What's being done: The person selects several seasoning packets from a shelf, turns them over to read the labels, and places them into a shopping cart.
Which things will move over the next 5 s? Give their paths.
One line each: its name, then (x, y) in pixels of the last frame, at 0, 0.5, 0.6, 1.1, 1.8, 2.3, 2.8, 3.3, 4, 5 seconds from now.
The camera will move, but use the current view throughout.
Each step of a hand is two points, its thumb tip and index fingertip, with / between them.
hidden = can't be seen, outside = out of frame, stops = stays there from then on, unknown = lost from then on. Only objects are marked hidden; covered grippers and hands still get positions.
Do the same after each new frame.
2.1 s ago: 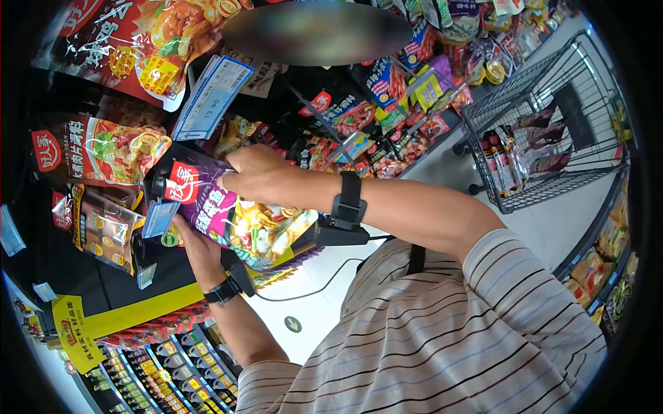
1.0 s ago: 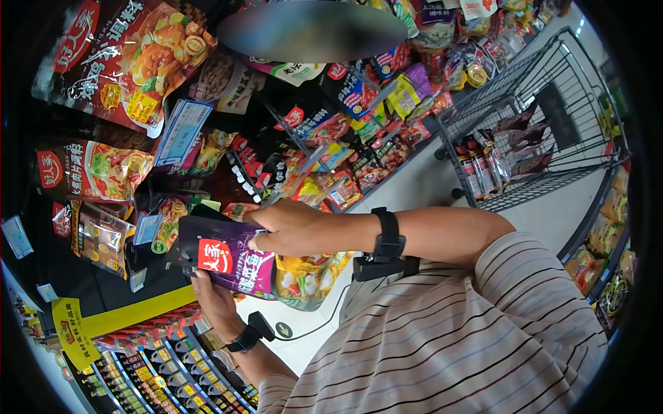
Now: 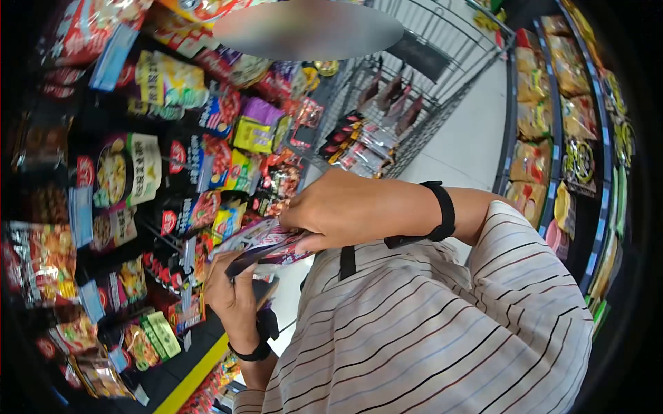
purple pickled fish seasoning pouches: (265, 246) (364, 144) (382, 120) (391, 29) (376, 75) (364, 70) (377, 76) stops
left hand: (247, 261)/(241, 257) (280, 166)/(270, 145) (268, 175)/(260, 158) (254, 219)/(251, 212) (260, 246)/(257, 244) (265, 249)/(262, 248) (276, 246)/(272, 245) (288, 268)/(285, 269) (281, 261)/(278, 259) (295, 259)/(293, 259)
right hand: (306, 244)/(300, 223) (384, 133)/(380, 127) (397, 106)/(396, 102) (397, 13)/(399, 20) (385, 57)/(388, 59) (377, 65)/(375, 69) (363, 119)/(366, 118) (369, 138)/(376, 130) (373, 130)/(377, 125) (369, 127)/(371, 120)

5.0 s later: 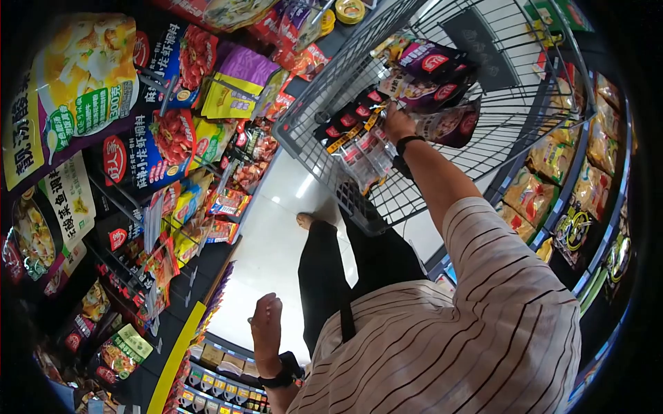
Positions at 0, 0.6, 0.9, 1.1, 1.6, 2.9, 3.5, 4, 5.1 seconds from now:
clear and black hot pot base packet: (385, 126) (406, 110) (355, 230) (219, 400) (167, 401) outside outside hidden hidden
left hand: (276, 303)/(273, 297) (266, 290)/(261, 277) (233, 348)/(230, 309) outside/(200, 375) outside/(197, 389) outside outside unknown
right hand: (389, 117)/(395, 109) (417, 126)/(411, 103) (421, 286)/(393, 196) outside/(224, 400) outside/(161, 410) outside unknown

